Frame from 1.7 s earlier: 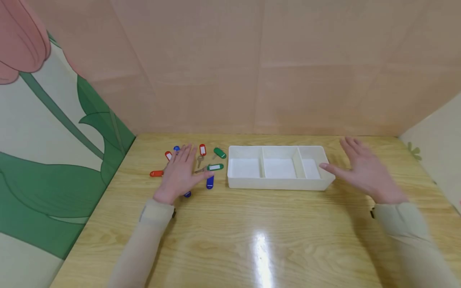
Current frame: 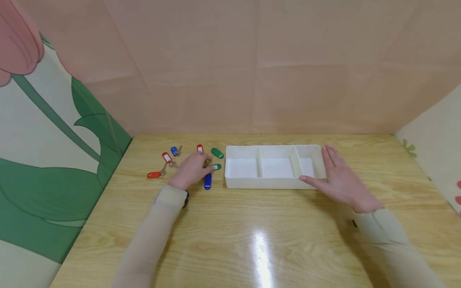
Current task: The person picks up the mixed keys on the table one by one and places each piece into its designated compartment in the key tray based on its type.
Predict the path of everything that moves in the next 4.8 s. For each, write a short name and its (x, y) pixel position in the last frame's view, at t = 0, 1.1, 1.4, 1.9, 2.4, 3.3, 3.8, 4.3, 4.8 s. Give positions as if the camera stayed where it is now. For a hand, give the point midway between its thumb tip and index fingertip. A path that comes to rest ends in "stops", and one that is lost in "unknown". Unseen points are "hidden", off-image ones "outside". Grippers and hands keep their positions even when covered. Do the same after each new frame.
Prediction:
key with green tag: (215, 166) (212, 168) (214, 169) (214, 165) (211, 160) (211, 150) (209, 148) (212, 146) (216, 146)
left hand: (222, 164) (220, 169) (220, 169) (219, 164) (218, 160) (216, 149) (216, 146) (218, 144) (222, 144)

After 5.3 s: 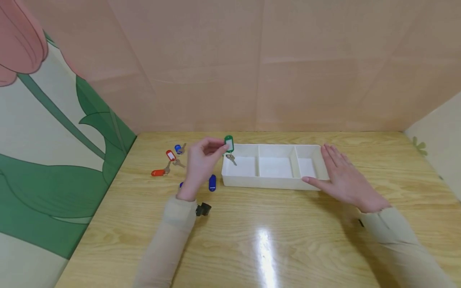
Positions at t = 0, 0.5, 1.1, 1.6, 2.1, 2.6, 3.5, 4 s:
key with green tag: (229, 146) (235, 148) (246, 148) (257, 151) (269, 154) (278, 149) (295, 127) (302, 124)
left hand: (235, 145) (240, 146) (253, 147) (264, 150) (276, 153) (286, 148) (302, 124) (310, 121)

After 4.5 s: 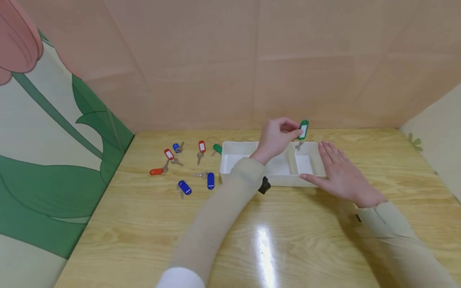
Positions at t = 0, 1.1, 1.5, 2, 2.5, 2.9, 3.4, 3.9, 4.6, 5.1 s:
key with green tag: (303, 132) (303, 161) stops
left hand: (311, 130) (314, 135) (314, 133) (309, 128) (300, 125) (293, 124) (284, 123) (274, 123) (253, 123) (234, 129)

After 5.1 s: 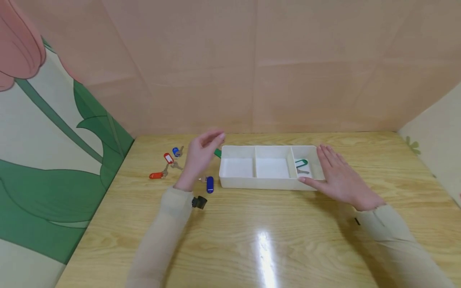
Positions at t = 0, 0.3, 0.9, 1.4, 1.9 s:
left hand: (233, 133) (229, 138) (224, 144) (220, 144) (219, 132)

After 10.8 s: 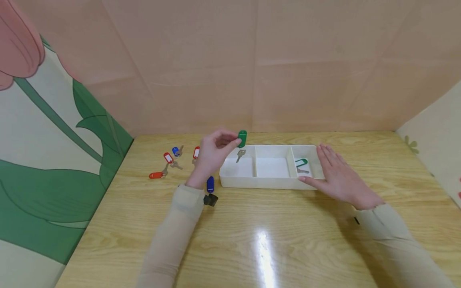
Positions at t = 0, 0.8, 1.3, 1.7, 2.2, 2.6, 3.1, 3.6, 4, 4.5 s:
key with green tag: (242, 142) (257, 145) (263, 147) (264, 149) (268, 151) (276, 151) (284, 154) (292, 156) (298, 153) (303, 146)
left hand: (248, 139) (262, 143) (269, 146) (270, 147) (274, 148) (282, 149) (290, 152) (298, 155) (305, 152) (310, 145)

